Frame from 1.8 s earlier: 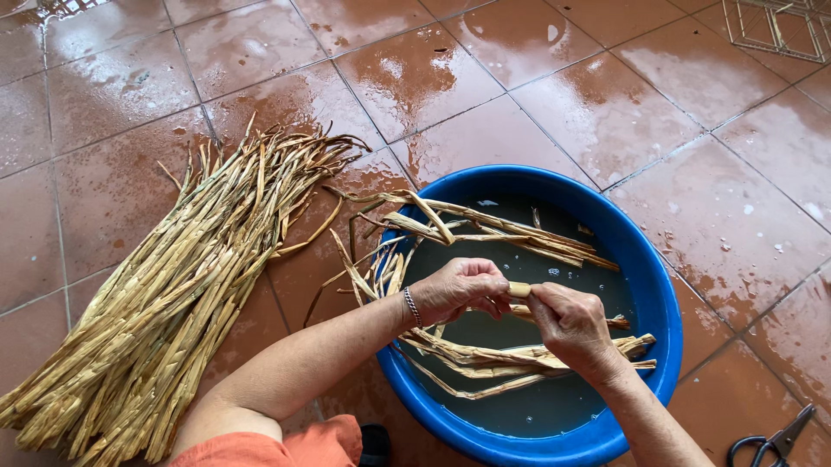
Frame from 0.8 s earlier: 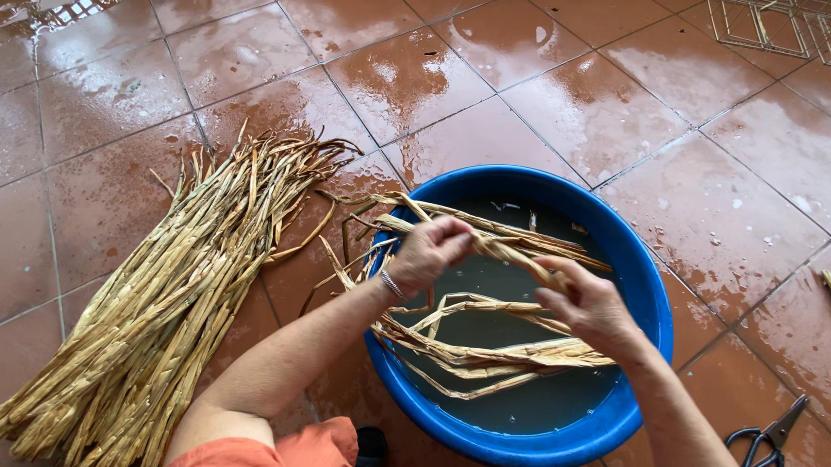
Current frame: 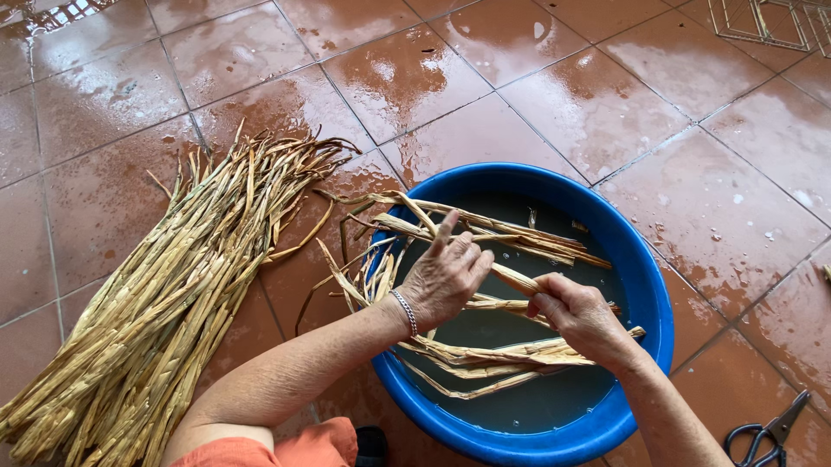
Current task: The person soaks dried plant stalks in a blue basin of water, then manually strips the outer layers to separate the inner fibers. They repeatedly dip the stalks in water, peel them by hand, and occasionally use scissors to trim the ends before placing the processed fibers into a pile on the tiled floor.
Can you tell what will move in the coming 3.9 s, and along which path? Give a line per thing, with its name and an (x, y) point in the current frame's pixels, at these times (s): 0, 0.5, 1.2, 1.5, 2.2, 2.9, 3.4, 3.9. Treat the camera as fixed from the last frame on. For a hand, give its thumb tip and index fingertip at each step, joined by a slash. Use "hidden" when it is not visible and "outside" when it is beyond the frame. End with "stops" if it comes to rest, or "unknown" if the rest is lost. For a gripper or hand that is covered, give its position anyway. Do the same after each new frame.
single dried plant stalk: (506, 274) (506, 280) (505, 283) (517, 289) (515, 286) (507, 256) hidden hidden
small bundle of soaked stalks: (491, 358) (491, 358) (491, 358) (491, 358) (491, 358) (491, 358) (517, 322) (498, 332)
left hand: (473, 260)/(484, 251) (484, 275)/(480, 272) (487, 274)/(491, 266) (504, 279)/(504, 282) (514, 288)/(517, 281) (435, 253)/(424, 250) (472, 343)/(476, 264) (461, 340)/(454, 330)
right hand: (537, 300)/(531, 299) (537, 292)/(533, 290) (529, 300)/(524, 299) (534, 292)/(535, 295) (523, 287)/(527, 290) (625, 279)/(625, 275) (557, 366)/(556, 276) (555, 343)/(549, 337)

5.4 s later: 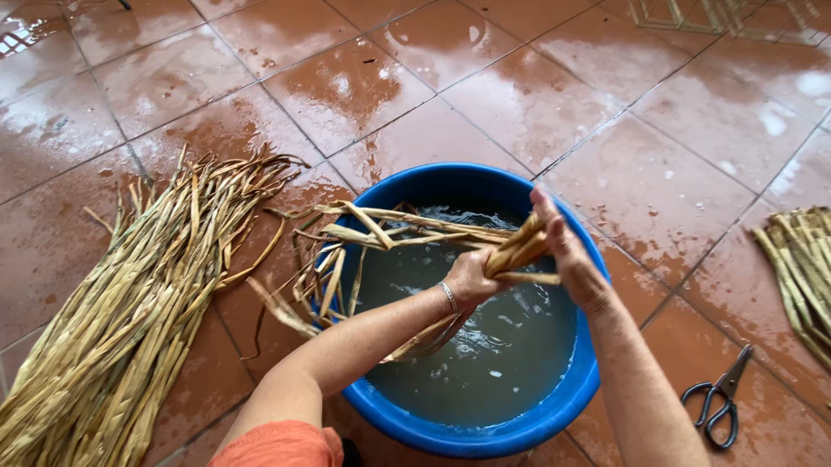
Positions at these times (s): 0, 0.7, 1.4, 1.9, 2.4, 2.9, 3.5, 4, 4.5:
small bundle of soaked stalks: (454, 311) (415, 218) (296, 227) (341, 315) (336, 305) (187, 202) (136, 305) (123, 336) hidden
left hand: (513, 279)/(507, 258) (371, 61)/(389, 97) outside/(58, 169) (168, 279)/(200, 286) (193, 304)/(215, 311) (32, 361)/(66, 347) (57, 412)/(82, 408) (20, 427)/(58, 441) (194, 288)/(198, 283)
right hand: (579, 210)/(557, 182) (424, 307)/(421, 287) (490, 261)/(488, 252) (500, 329)/(505, 323) (462, 284)/(466, 268) (396, 222)/(400, 192) (406, 266)/(408, 231) (483, 283)/(483, 230) (475, 287)/(460, 259)

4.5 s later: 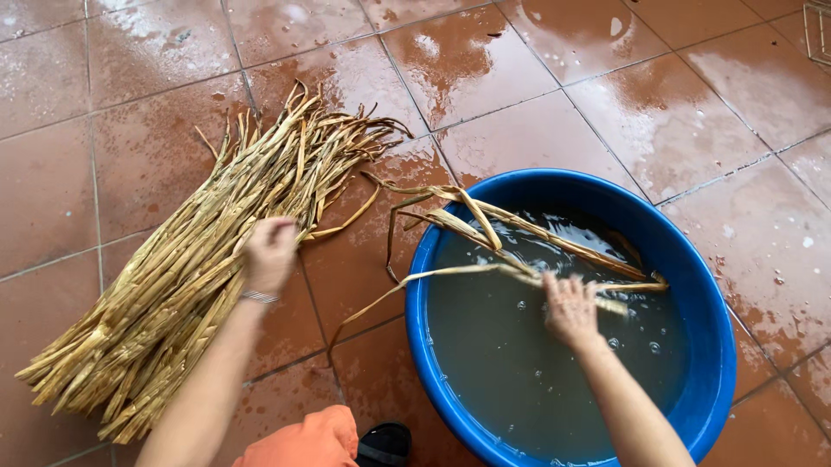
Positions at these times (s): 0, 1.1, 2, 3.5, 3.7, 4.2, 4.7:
long pale bent stalk: hidden (618, 279) (570, 329) (540, 331) (539, 337) (547, 349) (523, 330)
pair of thin dried stalks: (526, 274) (602, 416) stops
left hand: (291, 230)/(295, 226) (598, 276)/(599, 270) (583, 326)/(574, 334) (543, 349)/(533, 350) (532, 357)/(527, 355) (541, 370)/(531, 375) (525, 335)/(523, 332)
right hand: (554, 305)/(548, 272) (608, 314)/(590, 304) (601, 316)/(584, 317) (580, 288)/(577, 285) (581, 289)/(580, 286) (619, 289)/(614, 285) (560, 319)/(558, 298)

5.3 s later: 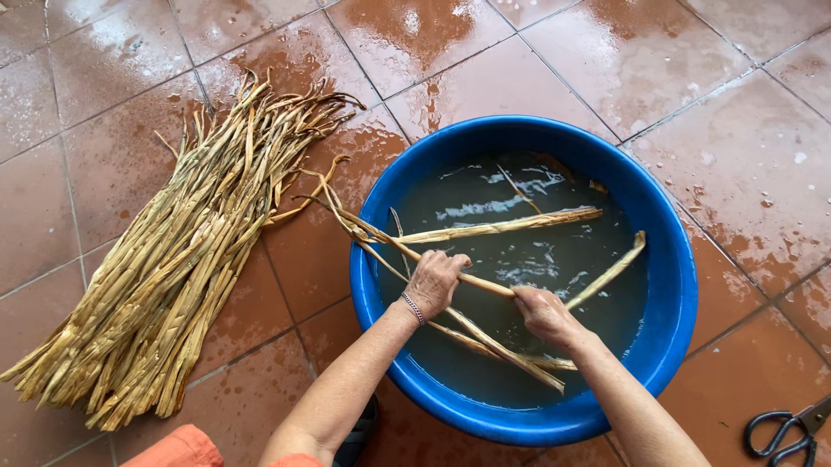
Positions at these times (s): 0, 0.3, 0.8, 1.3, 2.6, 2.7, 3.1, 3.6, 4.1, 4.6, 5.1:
long pale bent stalk: (491, 287) (492, 284) (492, 276) (499, 287) (494, 318) (490, 325) (511, 351) stops
long brown-tipped stalk: (480, 230) (480, 230) (480, 230) (480, 230) (480, 230) (480, 230) (490, 266) (499, 275) (509, 273) (478, 315) (536, 311)
left hand: (456, 276)/(465, 266) (458, 277)/(460, 279) (470, 275)/(467, 261) (481, 289)/(479, 291) (485, 313)/(492, 311) (476, 315)/(482, 311) (462, 269)/(462, 263) (481, 275)/(481, 275) (476, 291)/(481, 269) (543, 273)/(537, 282) (556, 292)/(544, 296)
right hand: (516, 299)/(513, 298) (522, 294)/(520, 298) (513, 296)/(509, 290) (519, 294)/(517, 299) (506, 303)/(506, 302) (527, 286)/(528, 280) (537, 272)/(537, 266) (534, 275)/(533, 272) (572, 270)/(574, 262) (546, 260)/(536, 262) (601, 231)/(592, 235)

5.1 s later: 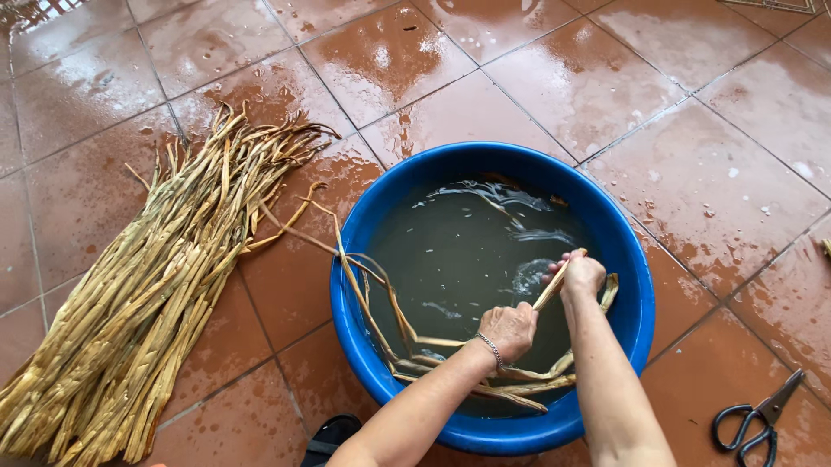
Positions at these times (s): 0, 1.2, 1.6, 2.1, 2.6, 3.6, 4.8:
long pale bent stalk: (509, 372) (535, 363) (514, 320) (497, 292) (523, 284) (491, 294) (504, 353)
long brown-tipped stalk: (513, 331) (461, 330) (458, 326) (462, 294) (478, 272) (460, 285) (446, 344)
pair of thin dried stalks: (483, 389) (483, 389) (483, 389) (483, 389) (483, 389) (483, 351) (487, 359)
left hand: (531, 311)/(520, 316) (530, 361)/(529, 320) (491, 331)/(516, 315) (426, 301)/(431, 298) (436, 256)/(461, 216) (530, 320)/(535, 322) (525, 305)/(523, 318)
right hand: (569, 250)/(561, 255) (598, 273)/(612, 280) (571, 264)/(566, 264) (652, 236)/(641, 253) (685, 247)/(671, 245) (617, 260)/(607, 256) (537, 267)/(537, 273)

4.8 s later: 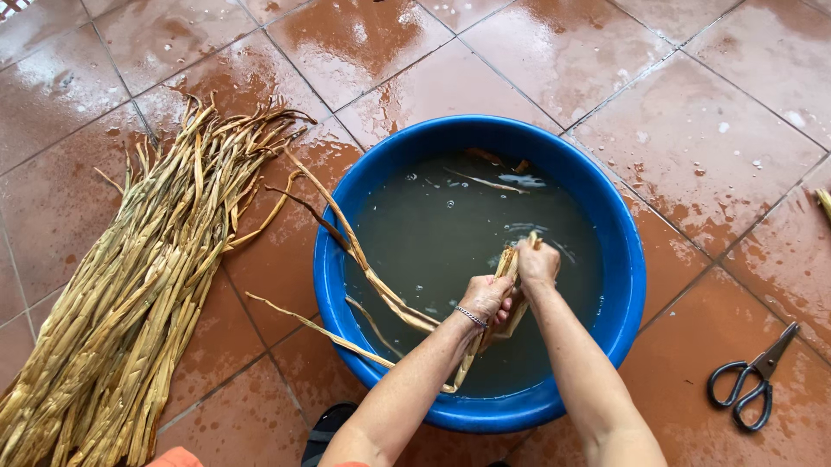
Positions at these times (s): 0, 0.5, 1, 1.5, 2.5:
long pale bent stalk: (491, 332) (485, 305) (461, 310) (454, 307) (493, 346)
long brown-tipped stalk: (435, 327) (435, 311) (468, 335) (421, 280) (448, 347)
pair of thin dried stalks: (474, 340) (465, 349) (414, 395) (269, 322) (422, 341)
left hand: (513, 280)/(511, 294) (498, 295)/(500, 306) (449, 354)/(449, 370) (325, 287)/(330, 285) (503, 263)/(502, 275)
right hand: (525, 240)/(526, 246) (539, 215)/(536, 218) (563, 216)/(565, 216) (561, 215)/(564, 218) (509, 248)/(512, 259)

